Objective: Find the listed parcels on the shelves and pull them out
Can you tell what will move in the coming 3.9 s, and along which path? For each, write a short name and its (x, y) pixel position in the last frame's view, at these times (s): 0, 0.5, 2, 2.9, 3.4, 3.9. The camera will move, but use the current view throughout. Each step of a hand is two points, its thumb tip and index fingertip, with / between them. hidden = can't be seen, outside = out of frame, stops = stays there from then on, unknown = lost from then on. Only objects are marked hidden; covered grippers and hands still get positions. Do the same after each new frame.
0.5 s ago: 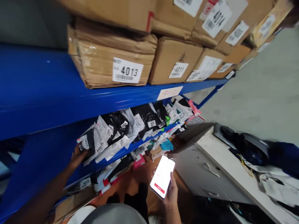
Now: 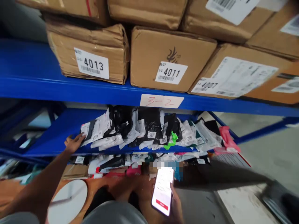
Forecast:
smartphone: (163, 190) hidden hidden (146, 179) (123, 205) hidden
gray and yellow mailer bag: hidden hidden (119, 165) outside outside hidden
left hand: (83, 134)/(83, 133) (94, 176)/(97, 168) (122, 175)/(123, 172) outside unknown

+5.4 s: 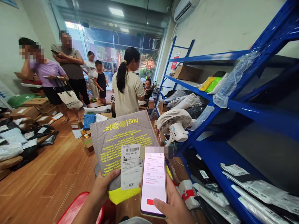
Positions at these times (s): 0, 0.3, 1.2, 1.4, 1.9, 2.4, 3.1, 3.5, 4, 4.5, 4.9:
smartphone: (154, 184) (154, 184) (153, 180) (153, 180) (153, 178) (152, 178) (151, 176) (148, 175) (144, 173) (144, 172) (143, 169)
gray and yellow mailer bag: (125, 154) (127, 157) (127, 153) (126, 152) (126, 152) (125, 151) (123, 151) (131, 148) (150, 151) stops
left hand: (121, 169)/(118, 155) (123, 170)/(119, 156) (122, 167)/(120, 153) (122, 166)/(120, 153) (122, 165)/(119, 152) (121, 163)/(120, 152) (120, 162)/(117, 150) (126, 157)/(113, 142) (135, 151)/(140, 154) (138, 151)/(142, 155) (136, 153)/(141, 150)
right hand: (156, 199)/(156, 167) (153, 203)/(155, 168) (153, 194)/(157, 164) (153, 194)/(156, 163) (152, 192)/(157, 163) (152, 190)/(156, 163) (150, 192)/(153, 160) (147, 193)/(151, 161) (148, 177)/(147, 161) (153, 166)/(148, 160) (152, 164)/(148, 159)

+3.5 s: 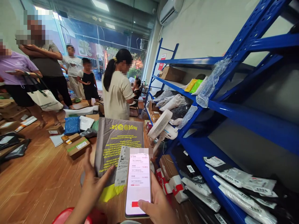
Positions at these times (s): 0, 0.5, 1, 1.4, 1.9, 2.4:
smartphone: (139, 185) (135, 182) (134, 180) (133, 176) (153, 162) (153, 158)
gray and yellow mailer bag: (120, 156) (140, 157) (140, 156) (139, 154) (128, 147) (118, 142)
left hand: (114, 167)/(99, 151) (124, 159)/(130, 161) (128, 158)/(132, 161) (125, 161)/(131, 155) (116, 154)/(118, 150) (102, 152)/(102, 150)
right hand: (138, 207)/(141, 168) (138, 188)/(137, 167) (144, 173)/(139, 166) (143, 170)/(139, 164) (168, 157)/(152, 152) (162, 150)/(151, 147)

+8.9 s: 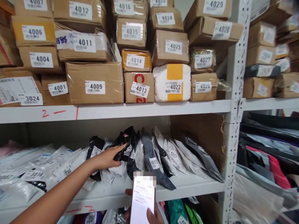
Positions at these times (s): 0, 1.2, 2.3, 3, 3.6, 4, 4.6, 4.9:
smartphone: (143, 202) (125, 196) hidden hidden hidden hidden hidden hidden
black mailer bag with white label: (96, 156) (94, 160) (102, 223) hidden hidden hidden hidden hidden
left hand: (119, 162)/(126, 143) (95, 157)/(91, 146) (84, 216)/(98, 197) unknown
right hand: (147, 205)/(129, 189) (124, 193)/(119, 181) unknown

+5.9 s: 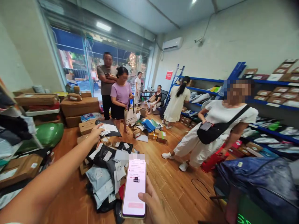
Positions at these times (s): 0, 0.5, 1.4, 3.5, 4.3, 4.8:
smartphone: (135, 187) (131, 159) (131, 151) hidden (64, 103) (65, 97)
black mailer bag with white label: (108, 128) (110, 116) (113, 111) hidden hidden (124, 110)
left hand: (105, 129)/(105, 123) (110, 115)/(109, 114) (117, 118)/(114, 115) (30, 134)/(38, 140) (50, 94)/(50, 96) (66, 93)/(69, 97)
right hand: (138, 193)/(137, 173) (141, 146)/(134, 151) (137, 142)/(132, 146) unknown

